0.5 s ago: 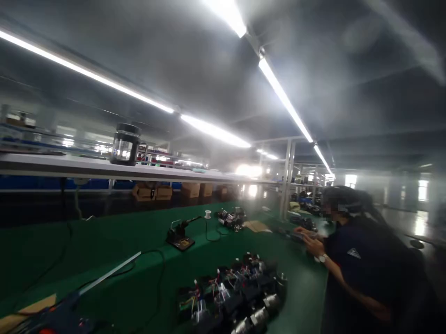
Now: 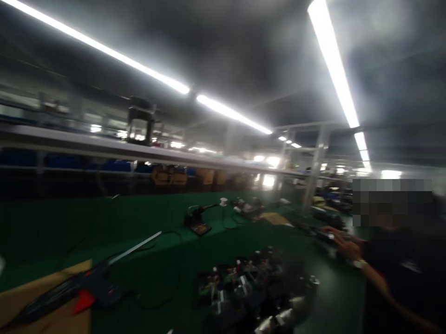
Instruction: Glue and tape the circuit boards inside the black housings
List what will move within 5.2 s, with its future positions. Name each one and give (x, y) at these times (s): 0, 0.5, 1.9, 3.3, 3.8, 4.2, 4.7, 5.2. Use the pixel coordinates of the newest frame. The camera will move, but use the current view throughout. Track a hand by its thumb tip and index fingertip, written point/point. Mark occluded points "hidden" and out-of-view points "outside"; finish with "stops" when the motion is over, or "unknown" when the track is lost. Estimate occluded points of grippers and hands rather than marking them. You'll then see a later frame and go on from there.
blue hot glue gun with orange trigger: (85, 283) (85, 283) (85, 283) (85, 283) (96, 274) (95, 262) (78, 328) outside

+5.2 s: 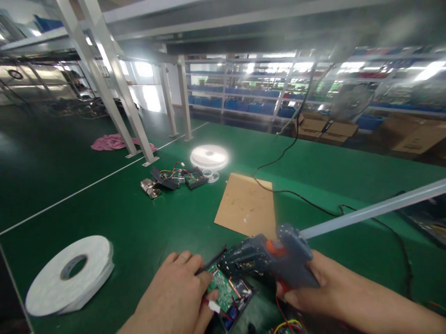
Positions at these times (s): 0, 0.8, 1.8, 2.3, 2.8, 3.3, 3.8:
right hand: (289, 298)/(282, 285) (281, 292)/(277, 278) (282, 293)/(279, 279) (282, 292)/(274, 275) (284, 300)/(276, 283) (285, 301)/(279, 285) (285, 301)/(280, 287)

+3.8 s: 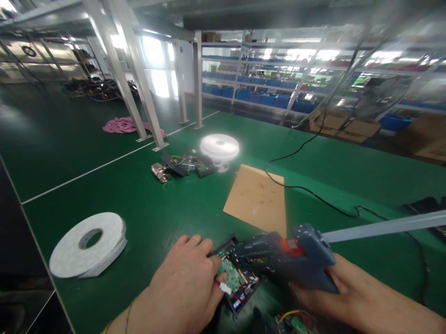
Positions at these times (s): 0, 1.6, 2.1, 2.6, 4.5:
blue hot glue gun with orange trigger: (291, 257) hidden outside outside outside
left hand: (224, 273)/(220, 279) outside/(301, 325) outside outside outside

